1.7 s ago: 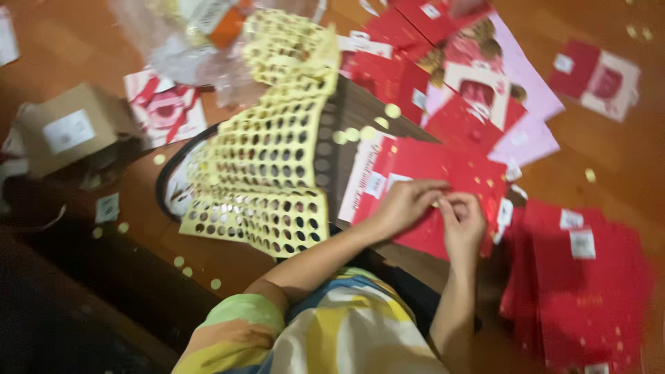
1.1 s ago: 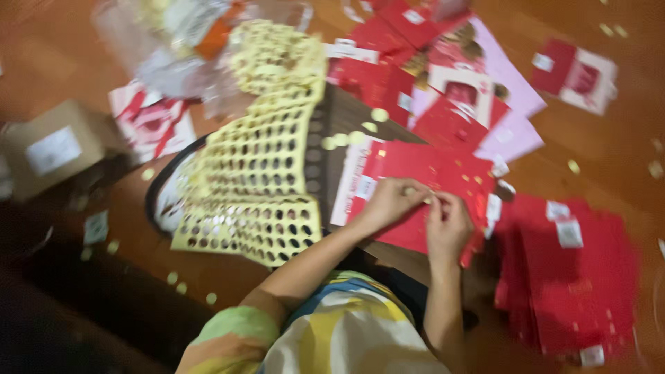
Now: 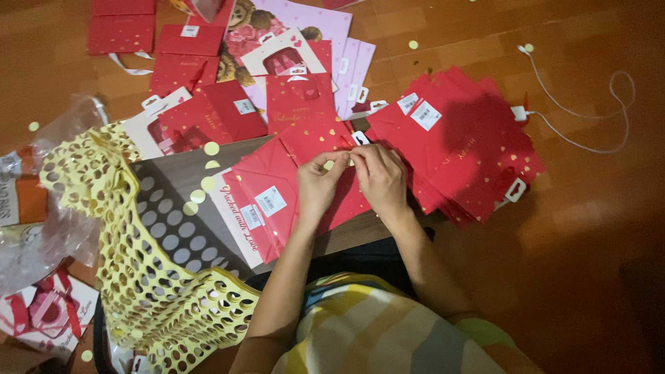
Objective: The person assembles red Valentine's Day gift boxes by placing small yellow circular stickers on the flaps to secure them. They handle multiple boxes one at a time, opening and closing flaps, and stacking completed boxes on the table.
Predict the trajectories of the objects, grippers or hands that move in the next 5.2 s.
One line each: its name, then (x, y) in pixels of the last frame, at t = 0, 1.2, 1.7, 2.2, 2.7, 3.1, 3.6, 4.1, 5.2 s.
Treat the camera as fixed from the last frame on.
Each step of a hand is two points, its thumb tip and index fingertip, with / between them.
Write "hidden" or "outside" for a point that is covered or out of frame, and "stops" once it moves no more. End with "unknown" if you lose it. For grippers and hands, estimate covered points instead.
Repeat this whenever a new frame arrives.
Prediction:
red gift bag with gold hearts: (312, 179) (312, 179) (312, 179) (307, 176) (306, 180) (305, 177) (306, 176) (305, 174) (381, 155)
small yellow round sticker: (350, 160) (282, 172) (284, 174) (294, 183) (293, 185) (293, 182) (292, 182) (286, 181) (309, 177)
left hand: (344, 156)/(347, 154) (274, 167)/(275, 170) (275, 171)/(275, 173) (287, 177)/(285, 180) (287, 179)/(284, 182) (287, 177)/(285, 178) (287, 177)/(284, 178) (279, 175)/(278, 177) (294, 175)/(299, 171)
right hand: (354, 155)/(357, 152) (312, 171)/(313, 171) (305, 173)/(310, 171) (303, 182)/(308, 175) (303, 181)/(308, 175) (304, 178)/(309, 173) (307, 180)/(309, 176) (316, 228)/(308, 190) (433, 221)/(422, 221)

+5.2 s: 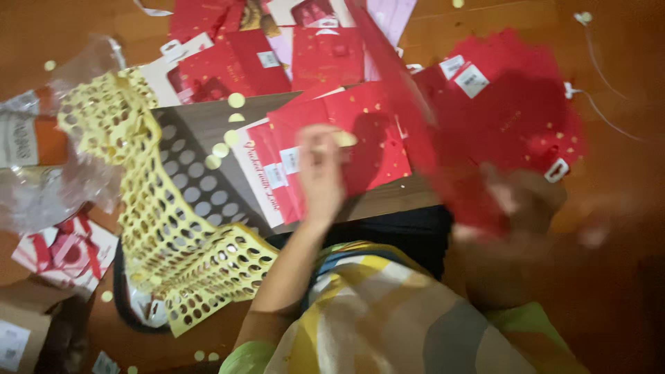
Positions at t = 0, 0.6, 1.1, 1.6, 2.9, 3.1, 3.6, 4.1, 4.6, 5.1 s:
red gift bag with gold hearts: (426, 119) (516, 121) stops
red gift bag with gold hearts: (348, 145) (348, 145) (348, 145) (348, 145) (338, 140) (342, 135) (336, 131) stops
white 'Packed with Love' gift bag: (260, 175) (260, 175) (260, 175) (260, 175) (258, 151) (273, 140) (272, 148) stops
small yellow round sticker: hidden (436, 129) (411, 141) (327, 150) (326, 171) (331, 161) (338, 146) (337, 152) (340, 166) (337, 166)
left hand: (329, 135)/(334, 131) (434, 123)/(434, 124) (405, 141)/(406, 139) (320, 151)/(323, 149) (273, 180)/(249, 167) (279, 164)/(258, 150) (325, 141)/(325, 134) (333, 150)/(333, 153) (339, 162)/(341, 154) (332, 160)/(335, 144)
right hand: (478, 195)/(474, 192) (457, 155)/(491, 123) (414, 161)/(430, 133) (331, 154)/(335, 149) (332, 174)/(337, 173) (334, 164)/(338, 164) (346, 151)/(349, 148) (348, 150)/(352, 145) (338, 137)/(346, 134) (347, 132)/(344, 115)

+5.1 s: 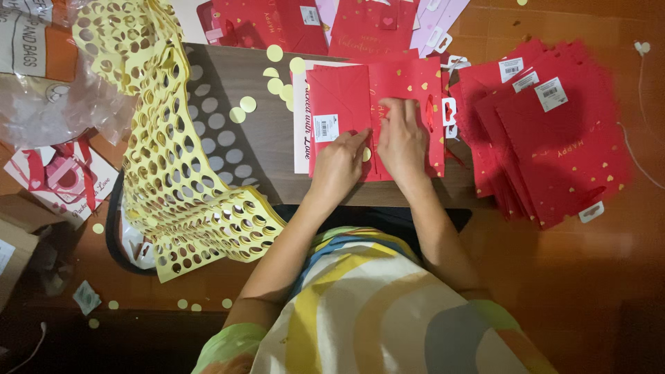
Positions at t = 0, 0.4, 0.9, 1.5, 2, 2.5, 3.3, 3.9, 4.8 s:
red gift bag with gold hearts: (375, 121) (376, 121) (376, 118) (384, 101) (497, 137) (562, 142) (555, 124) stops
small yellow round sticker: (366, 154) (364, 157) (359, 170) (291, 153) hidden hidden hidden hidden hidden
small yellow round sticker: hidden hidden hidden hidden hidden (449, 199) (377, 126) (361, 115) (379, 134)
left hand: (362, 147)/(368, 130) (360, 147)/(368, 135) (355, 156)/(363, 146) (277, 134)/(280, 127) (427, 196)/(434, 184) (457, 184)/(467, 152) (351, 106)/(363, 96) (348, 116)/(354, 96) (384, 133)/(379, 136)
right hand: (384, 121)/(386, 102) (378, 133)/(383, 112) (368, 179)/(372, 140) (404, 157)/(398, 139) (473, 245)/(492, 206) (484, 174)/(500, 154) (383, 130)/(383, 112) (368, 114)/(369, 108) (391, 133)/(386, 125)

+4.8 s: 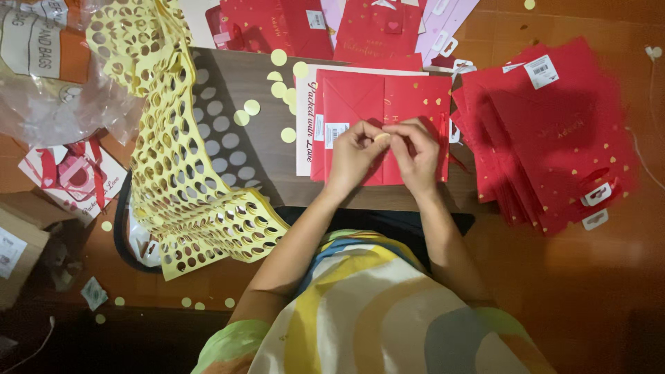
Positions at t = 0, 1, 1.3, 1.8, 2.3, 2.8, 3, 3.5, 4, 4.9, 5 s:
small yellow round sticker: (381, 137) (386, 134) (381, 160) (382, 166) (387, 184) (385, 179) (380, 180) (381, 179) (375, 128) (400, 142) (395, 149)
left hand: (387, 137)/(382, 139) (382, 137)/(383, 139) (377, 156)/(382, 161) (373, 159)/(380, 170) (384, 181)/(384, 178) (383, 179)/(380, 176) (380, 181)/(378, 178) (380, 180)/(378, 175) (377, 132)/(375, 128) (370, 142)/(374, 130) (359, 135)/(362, 123)
right hand: (394, 137)/(388, 129) (391, 147)/(390, 132) (388, 157)/(388, 151) (386, 166)/(387, 165) (407, 170)/(408, 167) (384, 138)/(388, 134) (379, 140)/(385, 136) (380, 142)/(386, 137) (384, 142)/(387, 138) (396, 144)/(403, 139) (391, 150)/(399, 147)

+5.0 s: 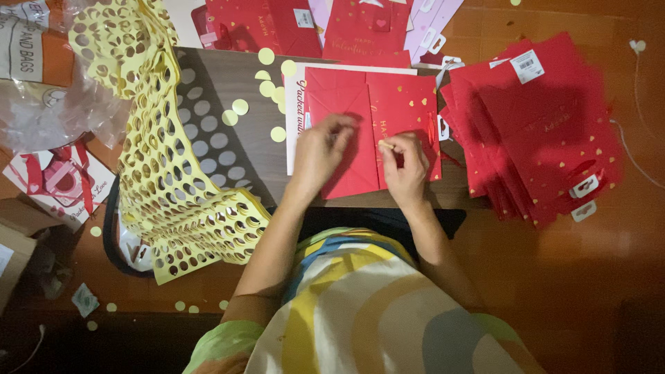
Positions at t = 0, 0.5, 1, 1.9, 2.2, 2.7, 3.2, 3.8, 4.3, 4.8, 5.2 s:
red gift bag with gold hearts: (373, 131) (373, 131) (373, 128) (539, 162) (555, 158) (548, 145) stops
small yellow round sticker: (386, 144) (367, 158) (328, 150) hidden hidden hidden hidden hidden hidden hidden hidden
small yellow round sticker: hidden hidden hidden (425, 177) (452, 192) (399, 183) (349, 141) (343, 129) (348, 134) (347, 132) (348, 138)
left hand: (350, 131)/(352, 119) (358, 153)/(362, 159) (322, 138)/(329, 146) (420, 171)/(428, 171) (455, 184)/(461, 185) (399, 176)/(398, 176) (345, 145)/(344, 138) (341, 132)/(344, 129) (340, 133)/(347, 129) (343, 134)/(343, 119) (348, 140)/(350, 133)
right hand: (382, 146)/(390, 142) (358, 163)/(377, 136) (342, 196)/(347, 150) (515, 241)/(541, 226) (498, 175)/(527, 144) (431, 189)/(438, 179) (353, 143)/(354, 135) (353, 140)/(347, 127) (355, 137)/(354, 125) (355, 134)/(356, 116) (353, 134)/(351, 122)

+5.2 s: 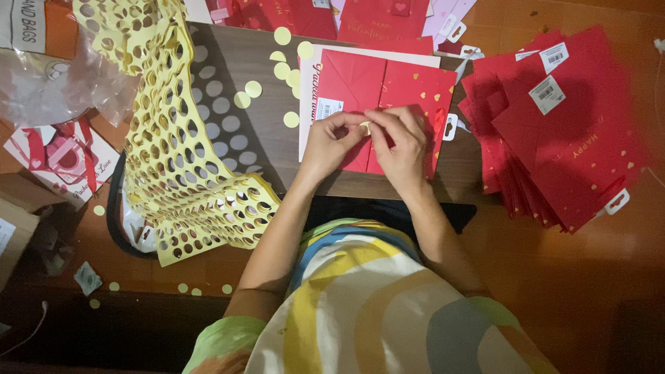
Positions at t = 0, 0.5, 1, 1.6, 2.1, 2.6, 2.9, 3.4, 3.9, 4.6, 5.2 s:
red gift bag with gold hearts: (383, 112) (383, 112) (383, 112) (383, 112) (383, 112) (383, 112) (383, 122) (382, 123) (383, 123) (384, 124) (395, 131)
small yellow round sticker: (366, 128) (363, 125) (363, 138) (373, 176) (367, 178) (368, 159) (367, 153) (367, 153) (373, 136) (380, 114) (390, 140)
left hand: (365, 130)/(367, 123) (363, 134)/(368, 121) (360, 130)/(366, 131) (370, 173)/(371, 170) (368, 170)/(373, 167) (364, 156)/(365, 154) (367, 150)/(368, 141) (368, 146)/(367, 137) (375, 114)/(378, 102) (374, 116)/(377, 107) (390, 136)/(395, 131)
right hand: (373, 125)/(372, 112) (369, 127)/(368, 119) (368, 131)/(371, 129) (374, 180)/(379, 178) (370, 179)/(370, 170) (396, 150)/(400, 150) (380, 123)/(388, 122) (376, 126)/(385, 119) (375, 128)/(384, 122) (378, 130)/(385, 128) (397, 139)/(402, 137)

